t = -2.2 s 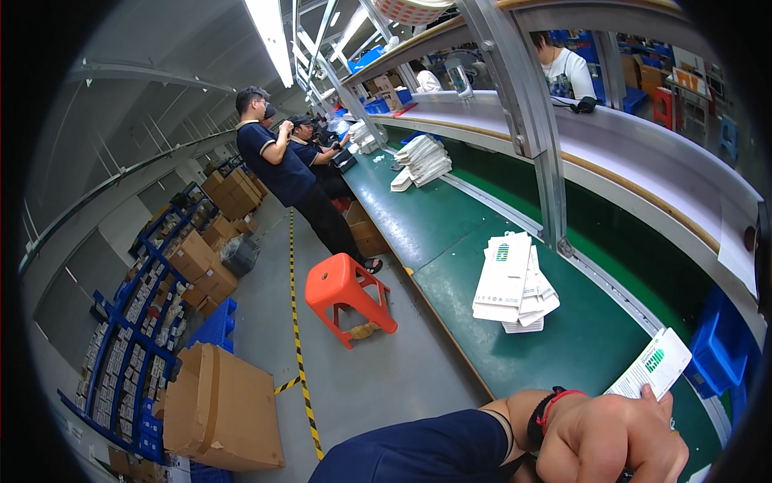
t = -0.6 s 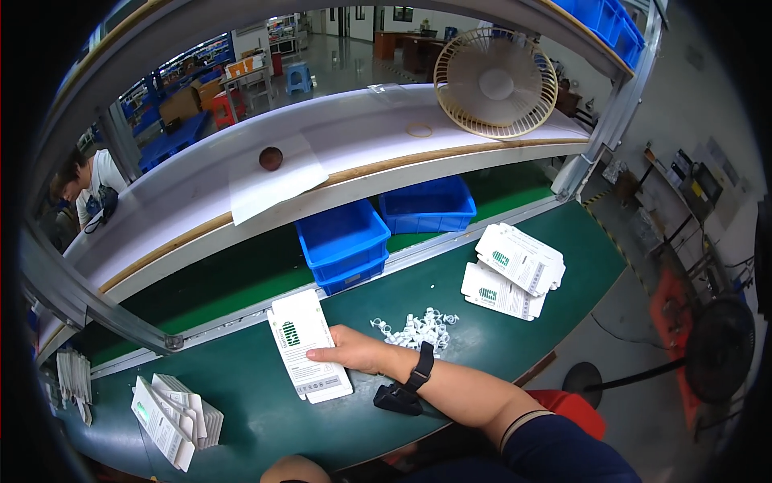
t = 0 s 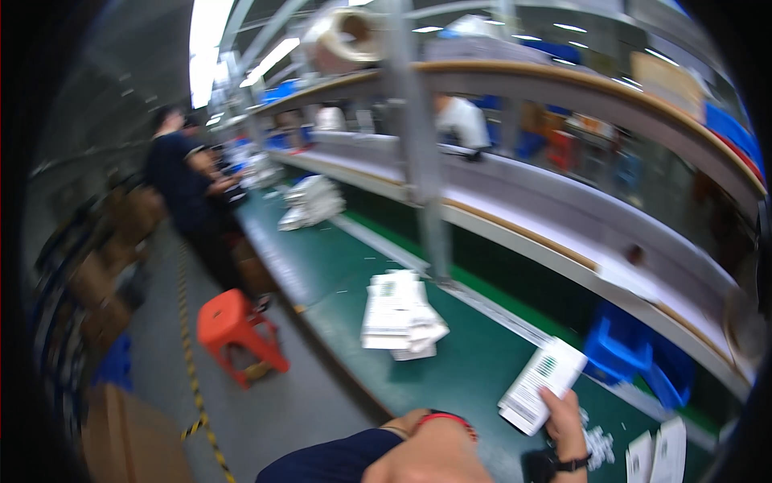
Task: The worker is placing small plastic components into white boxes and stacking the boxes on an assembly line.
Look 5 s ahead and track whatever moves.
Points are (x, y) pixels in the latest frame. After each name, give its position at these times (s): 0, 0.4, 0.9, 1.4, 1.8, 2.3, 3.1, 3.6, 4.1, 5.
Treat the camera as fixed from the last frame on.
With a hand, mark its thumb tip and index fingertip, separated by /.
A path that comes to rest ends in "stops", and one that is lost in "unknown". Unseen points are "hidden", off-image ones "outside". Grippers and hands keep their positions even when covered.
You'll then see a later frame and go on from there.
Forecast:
left hand: outside outside outside (356, 478)/outside (432, 286)/(461, 346) (533, 243)/(539, 264) (540, 245)/(545, 267) (495, 239)/(488, 256) (435, 229)/(442, 255) (503, 239)/(516, 267)

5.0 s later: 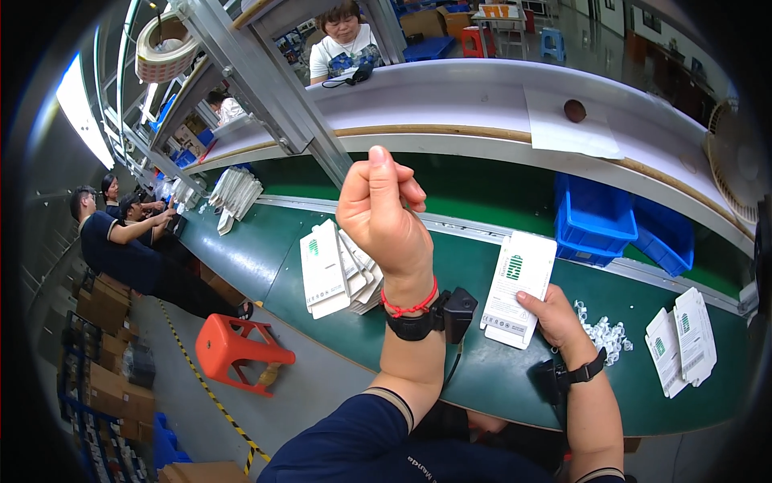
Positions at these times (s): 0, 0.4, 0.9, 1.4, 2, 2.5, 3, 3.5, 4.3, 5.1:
bunch of flat white battery boxes: (519, 289) (517, 287) (514, 282) (517, 278) (520, 277) (519, 279) (520, 279) (515, 277) (494, 314) (494, 314)
left hand: (365, 153)/(400, 176) (407, 142)/(428, 172) (502, 224)/(498, 216) (516, 255)/(525, 254) (521, 249)/(532, 249) (518, 247)/(531, 249) (520, 246)/(534, 247) (502, 239)/(502, 230) (382, 360)/(381, 348) (383, 394)/(381, 394)
right hand: (519, 295)/(511, 288) (517, 296)/(509, 285) (513, 290)/(505, 279) (520, 288)/(513, 273) (522, 285)/(516, 273) (520, 286)/(515, 274) (522, 285)/(517, 274) (522, 278)/(518, 265) (425, 358)/(420, 343) (452, 389)/(449, 393)

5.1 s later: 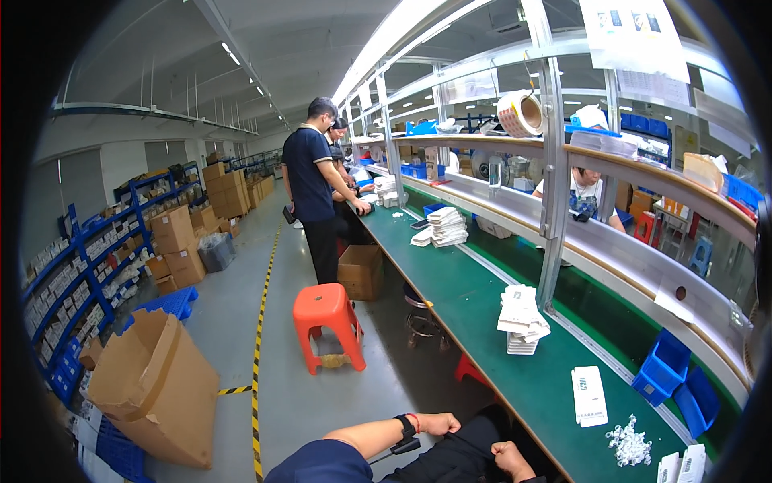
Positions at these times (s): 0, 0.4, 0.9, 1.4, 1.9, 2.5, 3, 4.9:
left hand: (444, 432)/(445, 430) (456, 417)/(460, 420) outside outside outside outside (500, 461)/(502, 463) (534, 407)/(536, 413)
right hand: (500, 458)/(499, 458) (516, 482)/(516, 481) outside outside outside outside outside (572, 420)/(597, 396)

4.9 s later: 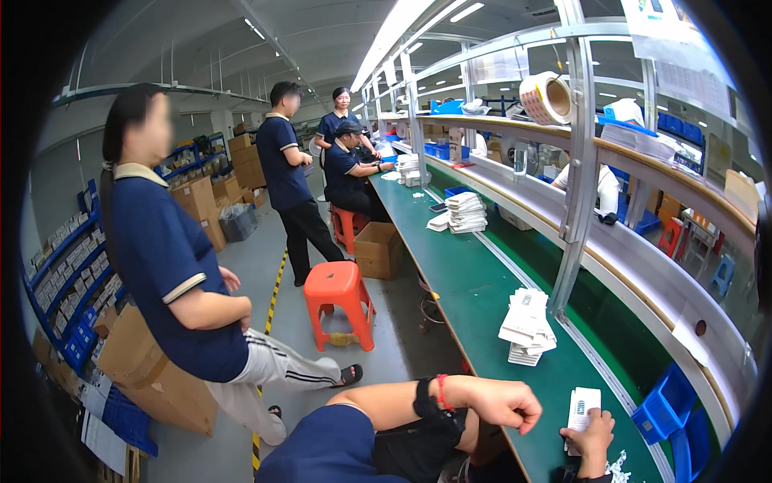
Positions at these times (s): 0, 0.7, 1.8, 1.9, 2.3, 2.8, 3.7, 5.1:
bunch of flat white battery boxes: (583, 418) (606, 407) (598, 413) (598, 413) (598, 412) (599, 412) (605, 409) hidden
left hand: (519, 426)/(520, 433) (596, 370)/(599, 367) (597, 373)/(599, 370) (595, 370)/(597, 365) (587, 358)/(589, 353) (581, 350)/(582, 347) (582, 348)/(581, 345) (584, 356)/(585, 353)
right hand: (562, 437)/(593, 416) (604, 413)/(611, 404) (600, 420)/(602, 416) (599, 420)/(601, 416) (596, 419)/(600, 413) (596, 418)/(599, 414) (607, 413)/(608, 409) unknown

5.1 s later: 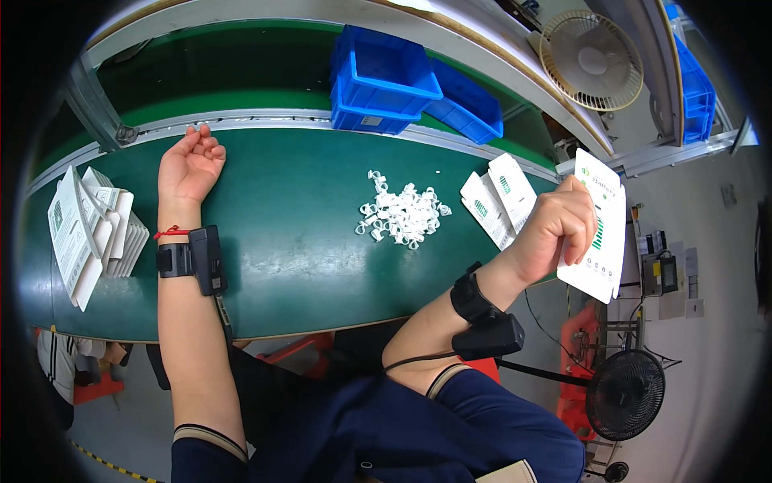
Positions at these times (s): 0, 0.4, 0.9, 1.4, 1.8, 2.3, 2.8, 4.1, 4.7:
bunch of flat white battery boxes: (595, 225) (590, 212) (559, 185) (558, 185) (562, 202) (562, 200) (291, 173) (275, 157) (266, 167)
left hand: (197, 132)/(196, 128) (207, 124)/(206, 123) (205, 128)/(201, 124) (207, 124)/(203, 119) (191, 133)/(186, 129) (202, 131)/(198, 125) (226, 127)/(232, 124) (238, 111)/(292, 103) (224, 121)/(295, 118)
right hand: (598, 209)/(591, 217) (580, 180)/(578, 203) (548, 153)/(543, 178) (532, 147)/(539, 182) (564, 178)/(554, 198) (560, 171)/(549, 195) (308, 158)/(286, 158) (300, 167)/(284, 169) (298, 170)/(278, 178)

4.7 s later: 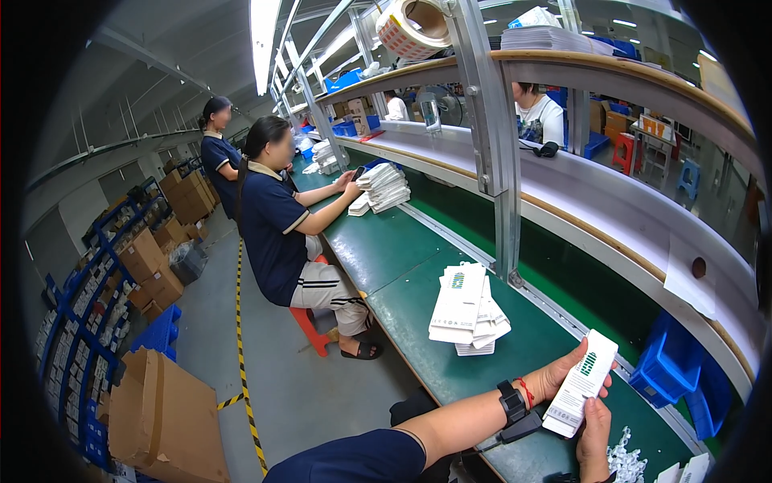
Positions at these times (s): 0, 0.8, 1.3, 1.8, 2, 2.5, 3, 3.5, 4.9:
bunch of flat white battery boxes: (580, 383) (579, 393) (584, 391) (588, 389) (591, 389) (586, 386) (601, 384) (591, 391) (585, 389)
left hand: (582, 339)/(614, 364) (585, 383)/(608, 372) (593, 371)/(591, 384) (594, 380)/(589, 391) (596, 379)/(588, 393) (590, 368)/(584, 387) (606, 377)/(598, 394) (604, 364)/(601, 388) (595, 359)/(590, 382)
right hand: (593, 398)/(579, 394) (587, 397)/(569, 406) (596, 394)/(574, 398) (601, 393)/(582, 392) (602, 393)/(583, 394) (589, 395)/(574, 401) (606, 397)/(591, 397) (596, 402)/(583, 403) (587, 398)/(571, 400)

